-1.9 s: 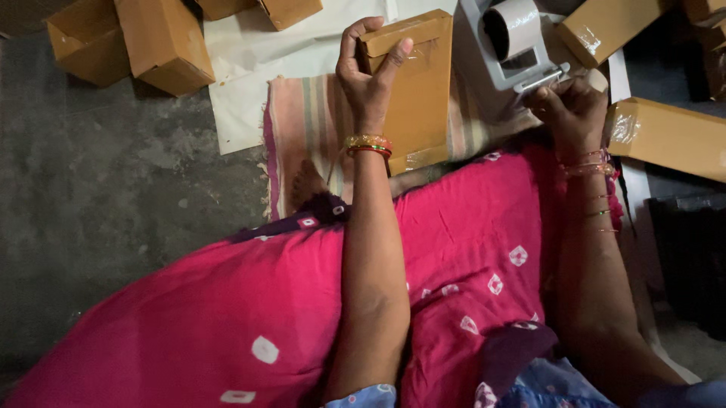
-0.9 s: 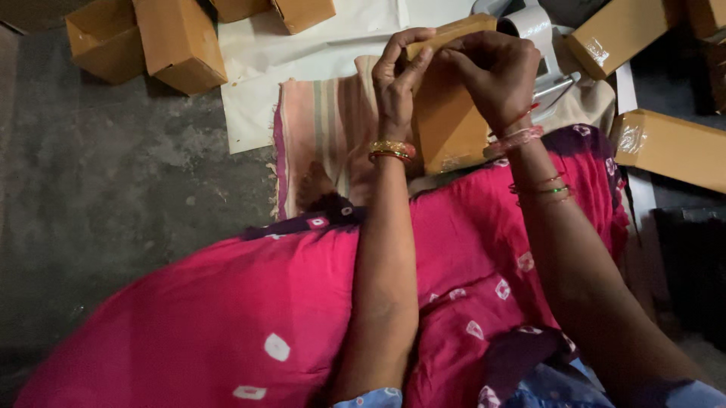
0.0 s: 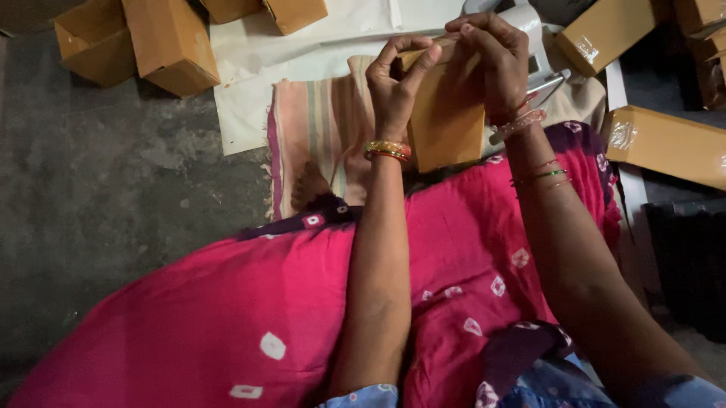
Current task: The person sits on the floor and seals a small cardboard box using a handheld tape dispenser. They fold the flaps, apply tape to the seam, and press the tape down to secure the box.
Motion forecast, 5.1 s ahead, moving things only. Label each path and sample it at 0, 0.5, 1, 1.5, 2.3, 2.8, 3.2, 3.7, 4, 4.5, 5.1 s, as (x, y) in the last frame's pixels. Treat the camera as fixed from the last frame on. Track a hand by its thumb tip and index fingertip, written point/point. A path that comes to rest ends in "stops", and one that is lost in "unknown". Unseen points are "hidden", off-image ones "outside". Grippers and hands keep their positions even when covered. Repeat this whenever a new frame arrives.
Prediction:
small flat brown cardboard box: (445, 104) (437, 109) (411, 93) (435, 78) (433, 80) (441, 89) (451, 90) (445, 94) (447, 95) (448, 99) (424, 73)
left hand: (432, 52)/(427, 47) (436, 58)/(425, 42) (337, 64)/(336, 52) (378, 44)/(384, 28) (384, 52)/(387, 23) (393, 46)/(394, 17) (411, 48)/(405, 17) (420, 51)/(418, 25) (421, 49)/(426, 26) (446, 57)/(439, 45) (409, 43)/(396, 37)
right hand: (463, 31)/(451, 25) (455, 47)/(454, 22) (481, 106)/(444, 52) (455, 72)/(458, 51) (444, 60)/(480, 6) (470, 61)/(490, 27) (500, 53)/(523, 21) (461, 65)/(479, 34) (479, 53)/(481, 46) (473, 58)/(484, 47) (539, 67)/(550, 61)

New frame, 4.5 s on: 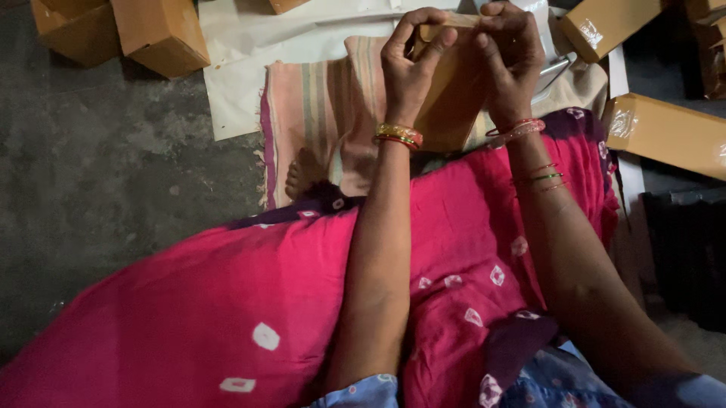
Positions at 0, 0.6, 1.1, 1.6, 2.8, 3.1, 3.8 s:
small flat brown cardboard box: (450, 82) (426, 54) (424, 56) (424, 56) (433, 52) stops
grey tape dispenser: (544, 48) (544, 48) (544, 48) (492, 52) (522, 24) (529, 21) (516, 17)
left hand: (450, 36)/(443, 23) (411, 20)/(398, 13) (412, 17)/(400, 18) (408, 16)/(398, 19) (418, 19)/(404, 14) (419, 17)/(407, 18) (422, 21)/(412, 24)
right hand: (478, 39)/(490, 26) (544, 50)/(555, 45) (554, 57)/(555, 52) (541, 42)/(540, 40) (546, 48)/outside (533, 64)/(586, 4) (506, 47)/(574, 16)

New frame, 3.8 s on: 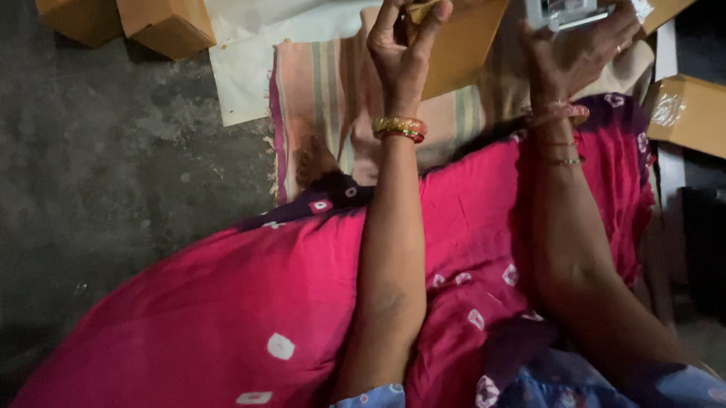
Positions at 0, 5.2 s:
small flat brown cardboard box: (458, 43) (448, 105)
grey tape dispenser: (558, 16) outside
left hand: (444, 7)/(432, 9) (525, 12)/(509, 20)
right hand: (537, 30)/outside (567, 77)/(559, 79)

